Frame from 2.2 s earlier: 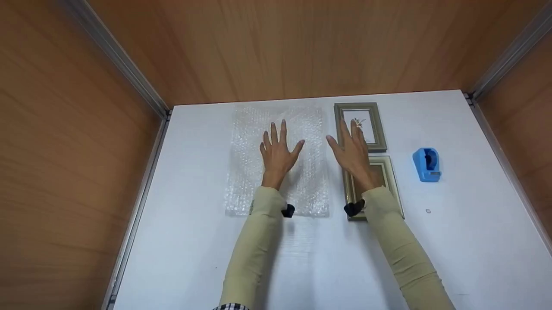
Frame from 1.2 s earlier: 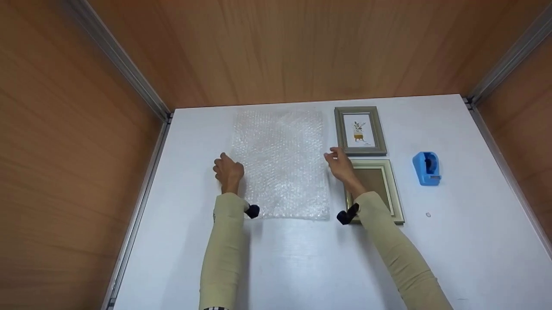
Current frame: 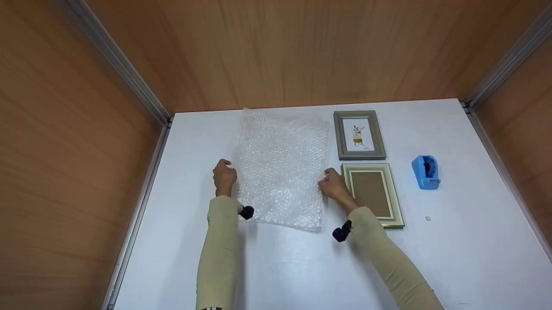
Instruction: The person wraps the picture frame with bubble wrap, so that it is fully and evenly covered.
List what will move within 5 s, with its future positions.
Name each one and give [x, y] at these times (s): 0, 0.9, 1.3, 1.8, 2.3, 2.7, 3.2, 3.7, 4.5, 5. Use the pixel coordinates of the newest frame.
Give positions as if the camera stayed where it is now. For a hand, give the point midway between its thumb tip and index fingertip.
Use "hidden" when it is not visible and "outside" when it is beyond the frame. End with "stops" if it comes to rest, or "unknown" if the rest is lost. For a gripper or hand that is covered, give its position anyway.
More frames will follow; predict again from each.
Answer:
left hand: [226, 167] [225, 165] [221, 159] [237, 147] [274, 152] [299, 161] [322, 175] [339, 193] [344, 197] [342, 189]
right hand: [319, 176] [319, 180] [321, 174] [329, 165] [352, 162] [374, 163] [389, 174] [391, 187] [391, 196] [393, 188]

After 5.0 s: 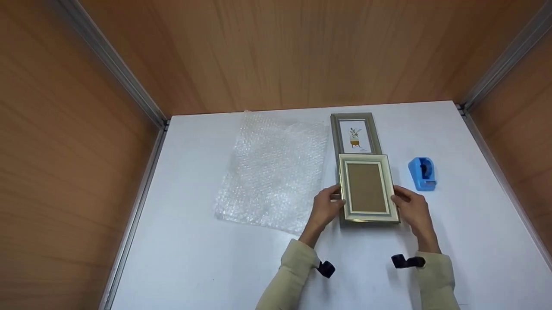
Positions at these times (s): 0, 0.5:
pale green-gold picture frame with brown center: [367, 188] [350, 171]
left hand: [339, 192] [321, 178]
right hand: [390, 190] [373, 172]

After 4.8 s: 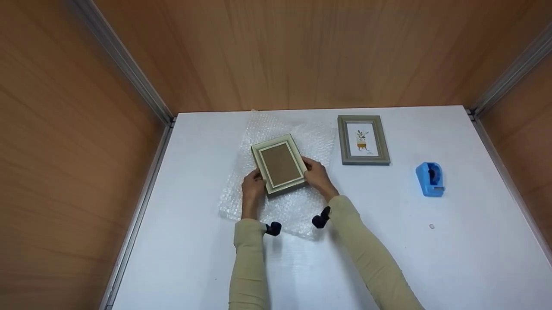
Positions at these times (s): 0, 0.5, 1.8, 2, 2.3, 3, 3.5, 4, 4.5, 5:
left hand: [258, 174] [258, 177] [257, 178] [258, 178] [257, 178] [257, 177] [239, 176] [223, 189] [241, 186] [256, 173]
right hand: [300, 165] [300, 164] [318, 146] [309, 149] [296, 157] [288, 168] stops

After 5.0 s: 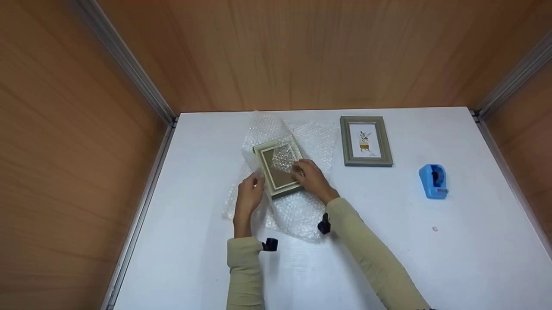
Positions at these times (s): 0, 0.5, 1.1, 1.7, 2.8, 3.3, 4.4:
left hand: [259, 174] [278, 174] [285, 176] stops
right hand: [287, 170] [290, 170] [292, 170] [299, 165] [309, 196] [315, 210] [308, 205]

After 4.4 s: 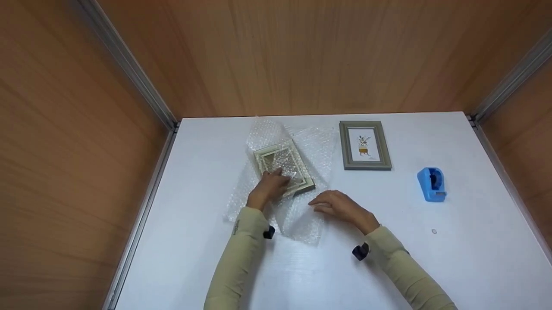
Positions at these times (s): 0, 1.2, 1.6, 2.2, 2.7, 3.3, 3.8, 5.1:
right hand: [308, 208] [293, 171] [294, 168] [287, 180] stops

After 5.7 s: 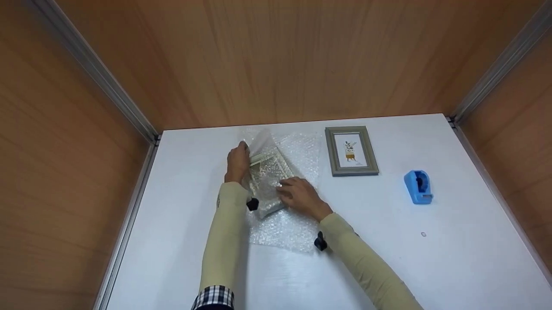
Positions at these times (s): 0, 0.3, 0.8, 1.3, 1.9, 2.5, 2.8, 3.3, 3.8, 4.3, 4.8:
left hand: [245, 149] [251, 145] [259, 147] [262, 162] [265, 172] [266, 176] [268, 180] stops
right hand: [274, 193] [274, 193] [274, 193] [274, 193] [274, 193] [275, 193] [275, 193] [275, 192] [286, 190] [314, 186] [344, 185]

